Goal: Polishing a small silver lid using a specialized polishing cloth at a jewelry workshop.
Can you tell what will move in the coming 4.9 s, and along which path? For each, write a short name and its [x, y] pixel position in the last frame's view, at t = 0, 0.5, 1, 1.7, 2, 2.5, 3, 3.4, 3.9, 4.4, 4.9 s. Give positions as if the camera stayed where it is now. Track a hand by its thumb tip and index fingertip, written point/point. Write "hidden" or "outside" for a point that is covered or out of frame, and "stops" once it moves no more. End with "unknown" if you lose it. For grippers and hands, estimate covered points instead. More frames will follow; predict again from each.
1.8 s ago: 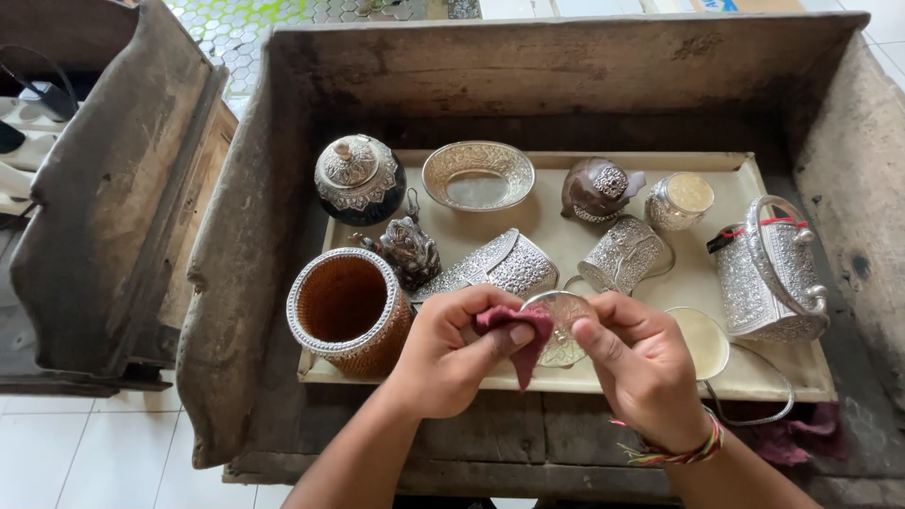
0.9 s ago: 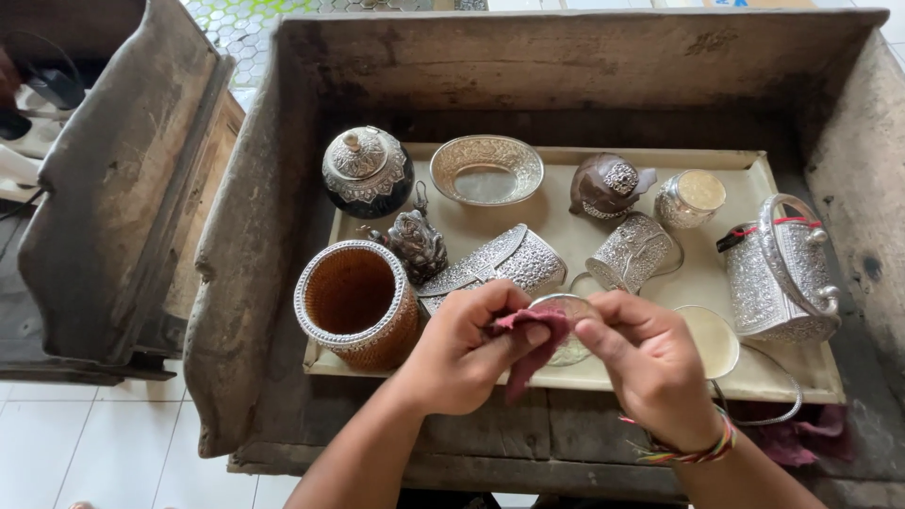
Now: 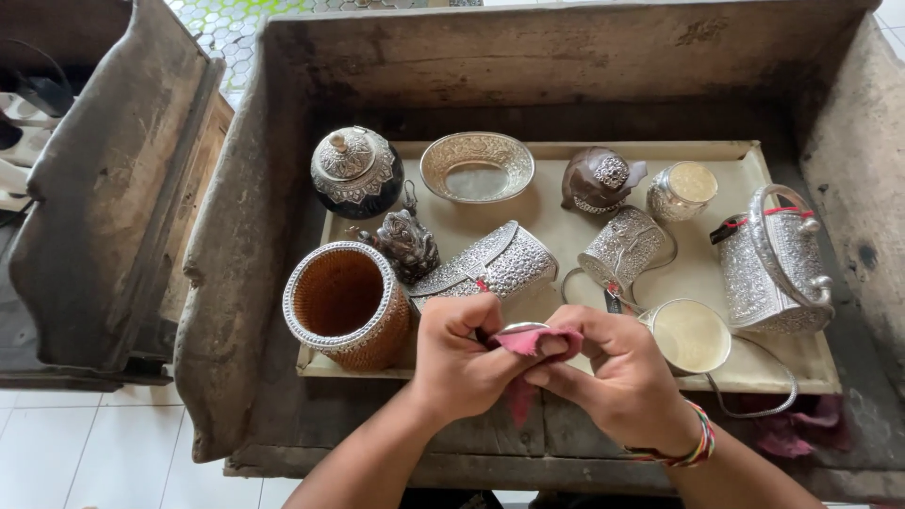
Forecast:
small round engraved silver lid: [523, 331] [522, 319] [514, 323] [549, 322] [522, 325] [523, 315] [523, 305] [524, 296] [521, 266] [500, 312] [502, 316]
maroon polishing cloth: [533, 351] [523, 346] [529, 345] [522, 342] [529, 348] [541, 332] [555, 350] [526, 336] [522, 306] [503, 357] [497, 359]
left hand: [550, 335]/[472, 349] [543, 325]/[470, 341] [549, 330]/[468, 344] [540, 335]/[514, 346] [559, 340]/[473, 349] [525, 323]/[490, 350] [538, 316]/[480, 350] [493, 242]/[579, 261] [465, 249]/[536, 229] [476, 264]/[517, 297] [475, 260]/[531, 308]
right hand: [532, 373]/[533, 357] [539, 363]/[518, 328] [540, 358]/[514, 330] [566, 342]/[557, 324] [545, 365]/[539, 345] [544, 338]/[525, 316] [552, 347]/[535, 342] [541, 334]/[537, 304] [531, 307]/[520, 272] [517, 354]/[508, 304] [510, 348]/[498, 295]

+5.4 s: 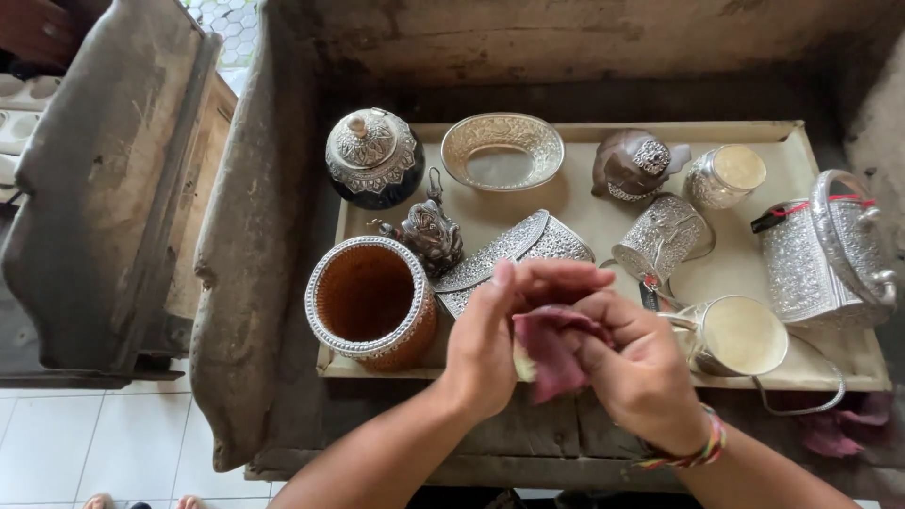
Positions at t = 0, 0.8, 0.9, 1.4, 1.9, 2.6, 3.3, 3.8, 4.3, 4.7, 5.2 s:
small round engraved silver lid: [526, 361] [585, 286] [582, 284] [597, 267] [589, 283] [583, 276] [610, 281] [611, 290] [600, 302] [596, 293] [604, 304]
maroon polishing cloth: [554, 348] [587, 325] [586, 325] [596, 313] [606, 326] [590, 313] [607, 321] [608, 314] [616, 309] [601, 325] [603, 345]
left hand: [505, 265]/[599, 279] [562, 318]/[574, 292] [562, 311]/[571, 288] [530, 308]/[570, 250] [563, 320]/[581, 251] [549, 304]/[563, 270] [575, 315]/[584, 274] [577, 313]/[596, 301] [585, 326]/[597, 313] [566, 334]/[591, 301] [591, 311]/[603, 309]
right hand: [568, 336]/[557, 328] [610, 320]/[603, 300] [605, 328]/[597, 293] [654, 281]/[622, 274] [643, 285]/[627, 316] [630, 332]/[620, 278] [653, 327]/[634, 274] [650, 327]/[634, 274] [652, 332]/[644, 301] [602, 345]/[614, 279] [615, 340]/[613, 276]

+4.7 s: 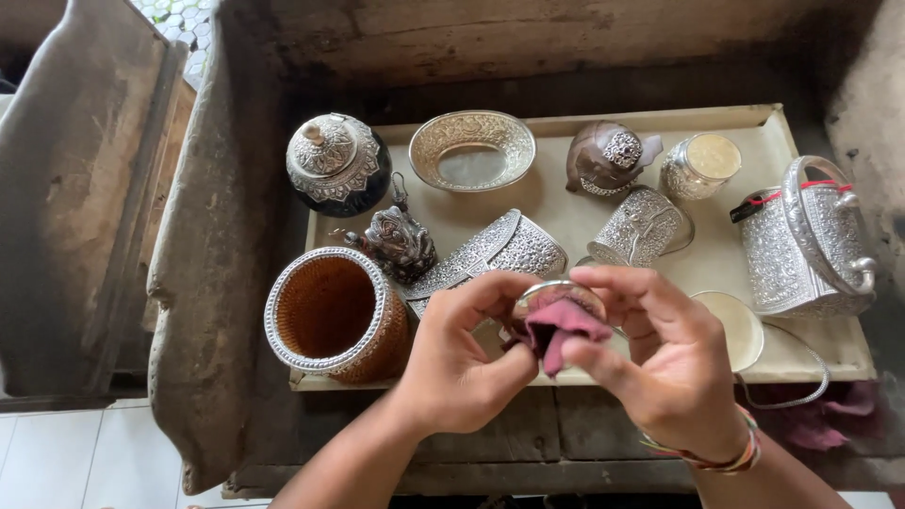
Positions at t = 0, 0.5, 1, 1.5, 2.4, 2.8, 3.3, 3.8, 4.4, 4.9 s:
small round engraved silver lid: [559, 297] [568, 308] hidden hidden [560, 295] [568, 300] [571, 327] hidden hidden [558, 338]
maroon polishing cloth: [564, 329] [567, 350] [553, 333] [560, 327] [550, 327] [552, 318] [550, 310] [537, 335] [531, 335] [534, 358]
left hand: [529, 340]/[553, 305] [551, 317]/[565, 313] [544, 314]/[548, 308] [529, 308]/[562, 296] [536, 321]/[547, 310] [539, 320]/[544, 305] [525, 305]/[516, 335] [555, 332]/[523, 345] [570, 333]/[548, 351] [563, 374]/[528, 338]
right hand: [567, 350]/[578, 281] [582, 343]/[578, 278] [582, 329]/[581, 274] [585, 323]/[588, 267] [592, 327]/[605, 260] [614, 323]/[622, 244] [618, 321]/[638, 254] [583, 371]/[597, 295] [579, 359]/[593, 303] [601, 334]/[626, 291]

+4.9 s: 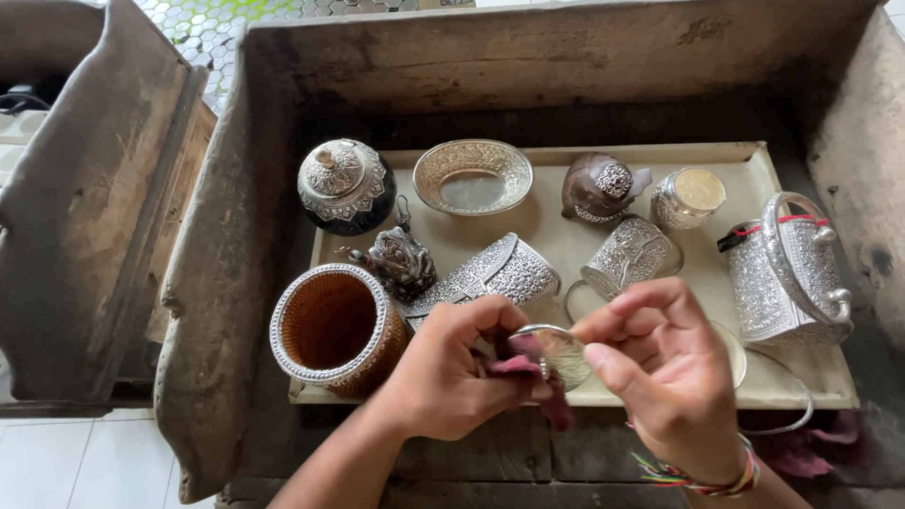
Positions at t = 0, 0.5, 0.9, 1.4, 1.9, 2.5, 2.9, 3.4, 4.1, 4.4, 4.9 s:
small round engraved silver lid: [552, 356] [521, 334] [566, 360] [530, 330] [520, 340] [556, 343] [516, 338] [537, 331] [521, 334] [553, 346] [547, 349]
maroon polishing cloth: [529, 375] [534, 359] [537, 345] [532, 366] [506, 359] [507, 356] [543, 377] [538, 372] [536, 373] [513, 356] [505, 361]
left hand: [556, 391]/[523, 356] [548, 341]/[516, 340] [535, 342]/[543, 337] [550, 367]/[505, 300] [502, 338]/[498, 314] [529, 346]/[524, 325] [555, 363]/[517, 349] [519, 377]/[545, 293] [545, 350]/[517, 353] [533, 347]/[553, 326] [523, 349]/[549, 325]
right hand: [593, 354]/[617, 313] [577, 361]/[590, 326] [612, 346]/[624, 289] [584, 344]/[567, 329] [526, 393]/[527, 358] [571, 371]/[577, 345] [558, 379]/[540, 344] [581, 352]/[575, 317] [564, 370]/[543, 332] [586, 347]/[569, 322] [586, 355]/[615, 315]

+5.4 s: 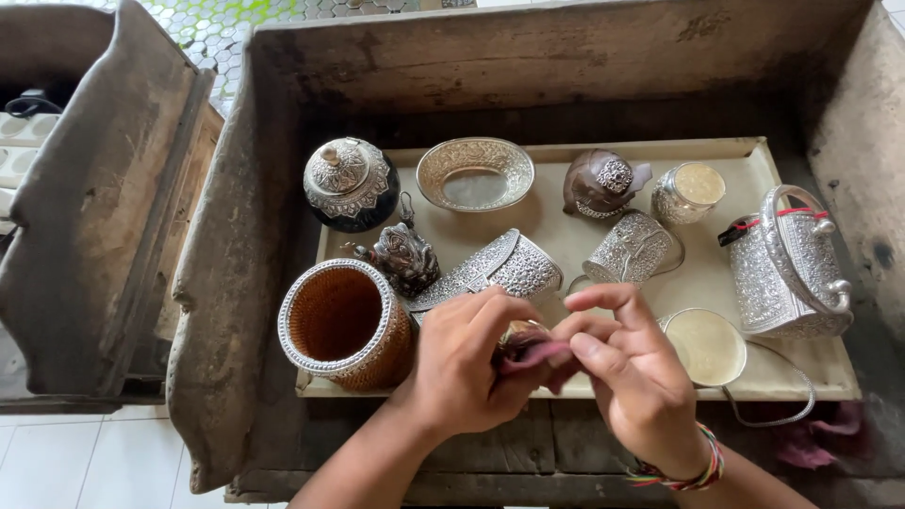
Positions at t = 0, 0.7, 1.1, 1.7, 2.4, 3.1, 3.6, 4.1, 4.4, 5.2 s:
small round engraved silver lid: [525, 334] [539, 306] [531, 318] [538, 335] [539, 336] [540, 337] [545, 335] [551, 333] [540, 304] [527, 330]
maroon polishing cloth: [539, 358] [514, 336] [520, 347] [510, 350] [514, 347] [504, 328] [516, 343] [535, 380] [556, 330] [540, 368]
left hand: [560, 351]/[533, 326] [516, 322]/[520, 301] [530, 325]/[477, 346] [541, 336]/[502, 343] [541, 335]/[520, 304] [545, 325]/[513, 285] [555, 344]/[503, 270] [523, 319]/[505, 349] [545, 330]/[516, 276] [488, 322]/[500, 363]
right hand: [583, 339]/[573, 308] [598, 339]/[575, 286] [556, 350]/[530, 328] [565, 349]/[547, 328] [554, 349]/[534, 340] [564, 356]/[552, 345] [551, 369]/[539, 360] [551, 363]/[552, 348] [581, 329]/[561, 288] [550, 359]/[538, 351]

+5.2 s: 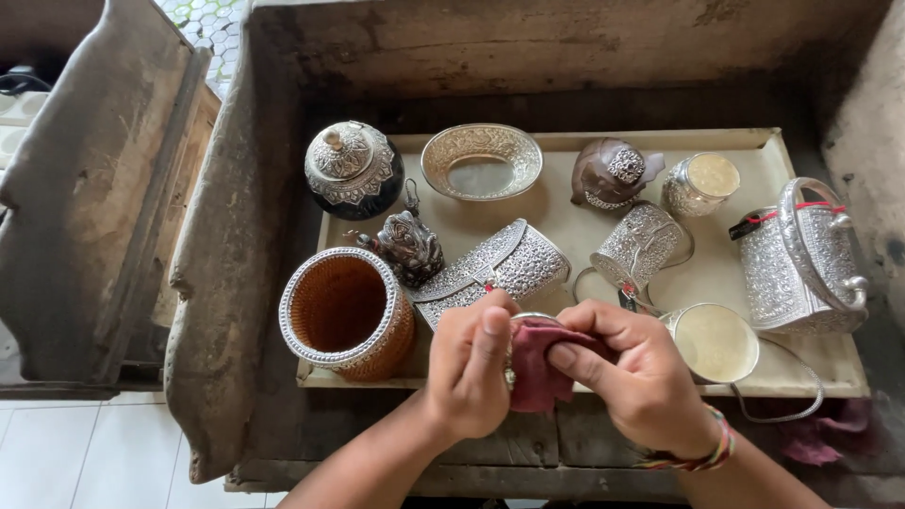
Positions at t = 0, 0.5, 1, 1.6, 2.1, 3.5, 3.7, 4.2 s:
small round engraved silver lid: [533, 324] [544, 320] [555, 317] [563, 309] [561, 312] [528, 341] [546, 336] [528, 337]
maroon polishing cloth: [544, 362] [535, 374] [589, 314] [653, 286] [672, 293] [539, 321] [561, 332] [543, 326]
left hand: [495, 315]/[505, 357] [485, 313]/[513, 370] [518, 313]/[523, 334] [509, 295]/[519, 317] [509, 298]/[514, 321] [527, 331]/[513, 351] [549, 371]/[536, 379] [517, 334]/[501, 357]
right hand: [556, 353]/[543, 345] [548, 364]/[550, 370] [617, 297]/[589, 311] [705, 276]/[657, 276] [720, 304]/[708, 280] [553, 350]/[545, 339] [568, 349]/[564, 344] [571, 342]/[547, 337]

